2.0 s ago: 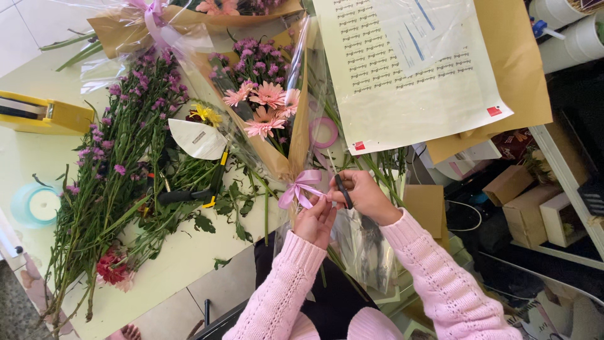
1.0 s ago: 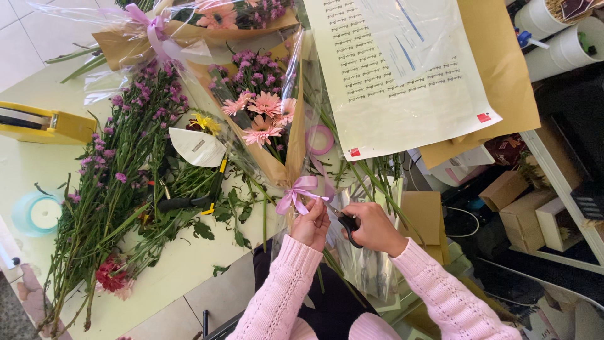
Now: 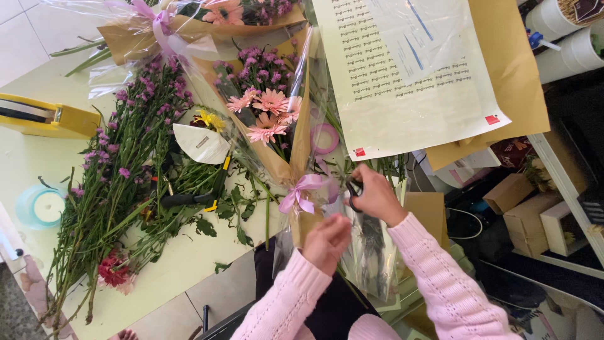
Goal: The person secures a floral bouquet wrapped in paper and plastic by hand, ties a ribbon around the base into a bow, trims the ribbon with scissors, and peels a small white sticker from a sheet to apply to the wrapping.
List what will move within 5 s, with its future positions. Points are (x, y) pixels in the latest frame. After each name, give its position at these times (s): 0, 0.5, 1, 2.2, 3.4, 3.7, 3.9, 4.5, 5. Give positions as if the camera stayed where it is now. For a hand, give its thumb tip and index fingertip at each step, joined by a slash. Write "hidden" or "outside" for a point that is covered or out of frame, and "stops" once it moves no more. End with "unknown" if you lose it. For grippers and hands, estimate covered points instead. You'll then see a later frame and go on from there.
black-handled scissors: (351, 185) (322, 158) stops
left hand: (343, 214)/(337, 214) (286, 192)/(284, 193) (293, 200)/(293, 195) (285, 240)/(290, 233) (286, 198)/(277, 198) (277, 194)/(269, 196) (289, 198)/(279, 197) (277, 170)/(268, 174) (265, 212)/(259, 213)
right hand: (345, 203)/(354, 181) (333, 173)/(331, 165) (298, 189)/(300, 189) (314, 207)/(318, 203) (308, 191)/(314, 185) (313, 188)/(326, 167) (299, 191)/(309, 171) (299, 166)/(311, 150) (324, 198)/(331, 185)

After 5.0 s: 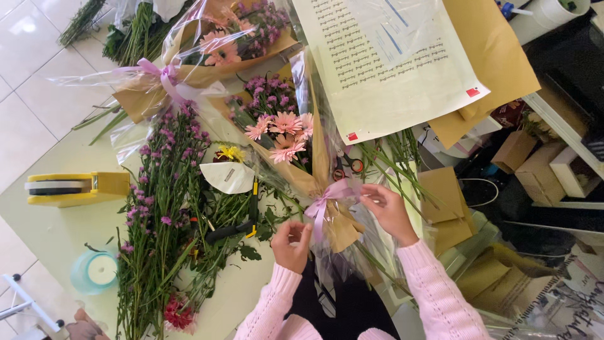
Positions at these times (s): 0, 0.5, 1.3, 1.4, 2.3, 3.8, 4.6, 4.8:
sticker sheet in clear sleeve: (389, 55) (389, 55) (387, 44) (388, 40) (390, 33) (388, 41) (388, 37) (388, 36)
left hand: (309, 225)/(303, 227) (403, 213)/(396, 202) (395, 105)/(383, 121) (391, 110)/(387, 120) (426, 94)/(390, 70) (389, 95)/(370, 83) (387, 98)/(367, 87) (387, 99)/(367, 87)
right hand: (359, 199)/(361, 186) (420, 155)/(423, 147) (417, 76)/(426, 80) (401, 94)/(404, 96) (387, 79)/(386, 66) (377, 65)/(377, 67) stops

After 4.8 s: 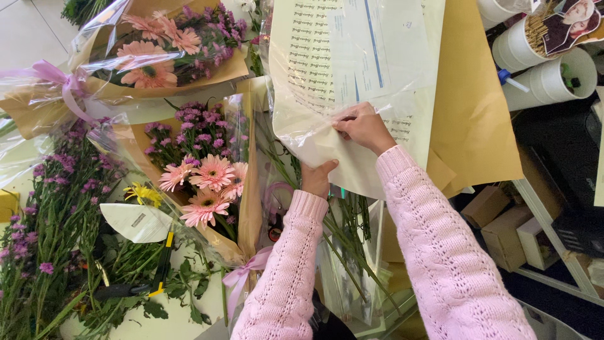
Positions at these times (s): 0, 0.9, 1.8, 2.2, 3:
sticker sheet in clear sleeve: (353, 90) (360, 84) (322, 156) stops
left hand: (343, 162)/(323, 141) (363, 150)/(337, 146) outside outside outside
right hand: (334, 126)/(332, 124) (391, 160)/(393, 157) outside outside outside

